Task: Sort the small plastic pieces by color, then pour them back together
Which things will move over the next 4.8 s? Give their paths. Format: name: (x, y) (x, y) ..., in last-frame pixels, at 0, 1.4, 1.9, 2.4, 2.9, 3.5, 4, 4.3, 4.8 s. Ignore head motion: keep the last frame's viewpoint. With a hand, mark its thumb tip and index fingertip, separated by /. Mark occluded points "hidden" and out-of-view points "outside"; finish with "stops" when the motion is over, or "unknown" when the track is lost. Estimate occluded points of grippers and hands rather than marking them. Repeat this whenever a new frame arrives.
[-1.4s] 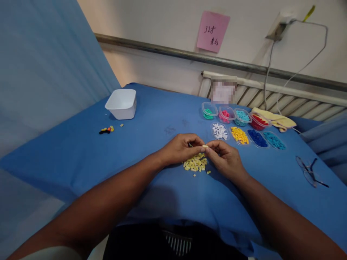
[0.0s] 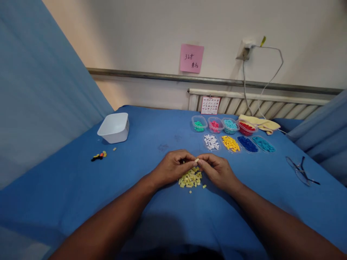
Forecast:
left hand: (197, 164)/(197, 164) (196, 164)/(197, 163) (197, 165)/(197, 163) (198, 166)/(198, 164) (197, 165)/(198, 166) (194, 163)/(202, 162) (196, 162)/(198, 163) (186, 151)/(188, 151) (188, 156)/(186, 160)
right hand: (198, 161)/(195, 162) (195, 162)/(194, 165) (195, 161)/(196, 166) (195, 162)/(196, 167) (195, 162)/(197, 168) (197, 161)/(199, 169) (197, 161)/(197, 164) (200, 167)/(196, 165) (201, 170)/(193, 166)

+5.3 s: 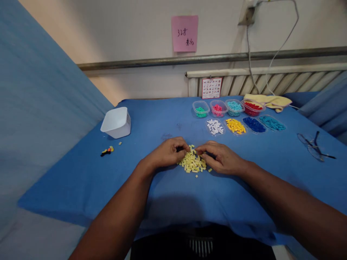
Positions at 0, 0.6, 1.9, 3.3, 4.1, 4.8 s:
pile of pale yellow plastic pieces: (192, 162) (192, 162) (192, 162) (192, 162) (204, 162) (210, 169)
left hand: (186, 153)/(190, 154) (190, 150)/(191, 152) (191, 138)/(189, 143) (80, 234)/(97, 225) (217, 170)/(204, 146) (222, 174)/(214, 162)
right hand: (203, 157)/(194, 155) (202, 153)/(195, 151) (200, 151)/(196, 150) (202, 151)/(197, 149) (206, 144)/(201, 142) (210, 137)/(207, 137)

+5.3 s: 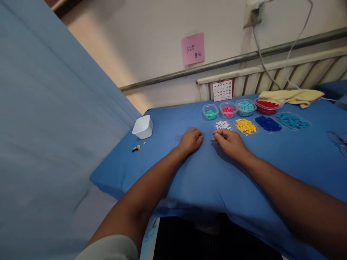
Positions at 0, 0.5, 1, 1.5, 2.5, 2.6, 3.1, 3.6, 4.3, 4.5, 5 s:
clear shallow tray for white pieces: (223, 126) (223, 126) (223, 126) (223, 126) (223, 126) (223, 126) (223, 126) (224, 127) (223, 128) (221, 128) (202, 137)
pile of pale yellow plastic pieces: (203, 152) (193, 141) (196, 143) (203, 149) (202, 153) (203, 153) (196, 151) stops
left hand: (202, 136)/(202, 137) (215, 155)/(210, 142) (201, 156)/(196, 142) (213, 140)/(203, 131) (210, 136)/(200, 128) (210, 136)/(199, 128) (190, 123)/(195, 124) (194, 140)/(200, 134) (197, 143)/(200, 146) (194, 138)/(194, 143) (184, 128)/(183, 136)
right hand: (214, 135)/(212, 135) (215, 135)/(212, 136) (213, 137)/(211, 137) (213, 137)/(212, 137) (231, 126)/(230, 123) (232, 126)/(233, 122) (224, 134)/(232, 126) (219, 133)/(233, 125) (221, 133)/(236, 121) (219, 135)/(232, 122) (207, 146)/(207, 130)

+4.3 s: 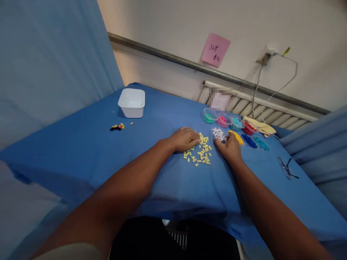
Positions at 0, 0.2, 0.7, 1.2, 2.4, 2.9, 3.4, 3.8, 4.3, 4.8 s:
clear shallow tray for white pieces: (218, 134) (217, 134) (206, 137) (198, 135) (187, 117) stops
clear shallow tray for bright yellow pieces: (237, 137) (237, 137) (237, 137) (237, 137) (237, 137) (235, 137) (231, 139) (228, 140) (212, 138) (195, 141)
left hand: (200, 141)/(198, 145) (196, 136)/(193, 140) (190, 122)/(184, 130) (190, 126)/(190, 131) (186, 124)/(189, 122) (196, 127)/(199, 126) (196, 137)/(199, 135) (196, 138)/(196, 139) (193, 133)/(196, 131) (191, 134)/(196, 133)
right hand: (216, 139)/(228, 132) (215, 140)/(226, 132) (207, 147)/(214, 131) (210, 145)/(199, 131) (211, 127)/(217, 121) (231, 140)/(242, 141) (228, 142)/(241, 140) (225, 145)/(238, 139) (213, 145)/(221, 129) (208, 150)/(193, 141)

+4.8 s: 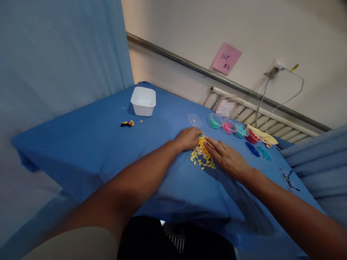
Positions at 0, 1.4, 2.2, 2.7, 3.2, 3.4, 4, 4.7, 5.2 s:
clear shallow tray for bright yellow pieces: (205, 143) (179, 116) stops
clear shallow tray for dark blue pieces: (252, 149) (252, 149) (252, 149) (253, 147) (247, 149) (244, 150) (225, 144) (211, 138) (219, 123)
left hand: (197, 137)/(202, 136) (188, 126)/(184, 129) (188, 125)/(189, 126) (188, 126)/(189, 126) (188, 126)/(189, 128) (196, 131)/(198, 130) (194, 134)/(198, 134) (197, 128)/(199, 130) (213, 149)/(212, 146)
right hand: (214, 154)/(201, 143) (209, 130)/(206, 127) (209, 138)/(204, 132) (248, 149)/(257, 153) (241, 152)/(253, 151) (240, 153)/(250, 151) (223, 152)/(232, 137) (215, 145)/(203, 131) (219, 133)/(225, 116)

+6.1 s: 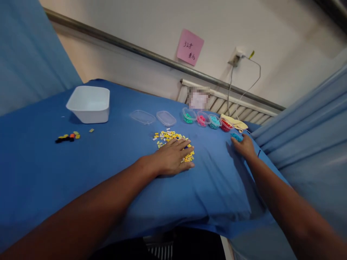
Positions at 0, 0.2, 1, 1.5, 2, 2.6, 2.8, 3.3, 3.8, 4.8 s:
clear shallow tray for teal pieces: (236, 136) (237, 138) (209, 142) (178, 139) (173, 139) (175, 121) (164, 117) (158, 121) (147, 115) (130, 122)
pile of pale yellow plastic pieces: (175, 144) (175, 144) (180, 153) (177, 157) stops
left hand: (194, 167)/(194, 151) (192, 166)/(195, 153) (182, 157)/(186, 148) (165, 141)/(172, 138) (168, 136)/(171, 131) (174, 137)/(172, 140) (163, 131)/(162, 136) (162, 132)/(162, 137) (162, 135)/(163, 138) (169, 139)/(169, 139)
right hand: (230, 138)/(239, 134) (234, 140)/(243, 139) (208, 148)/(214, 134) (190, 144)/(184, 127) (189, 144)/(174, 132) (180, 127)/(189, 116) (168, 121)/(178, 114) (163, 130)/(172, 121) (156, 124)/(160, 112) (140, 131)/(147, 120)

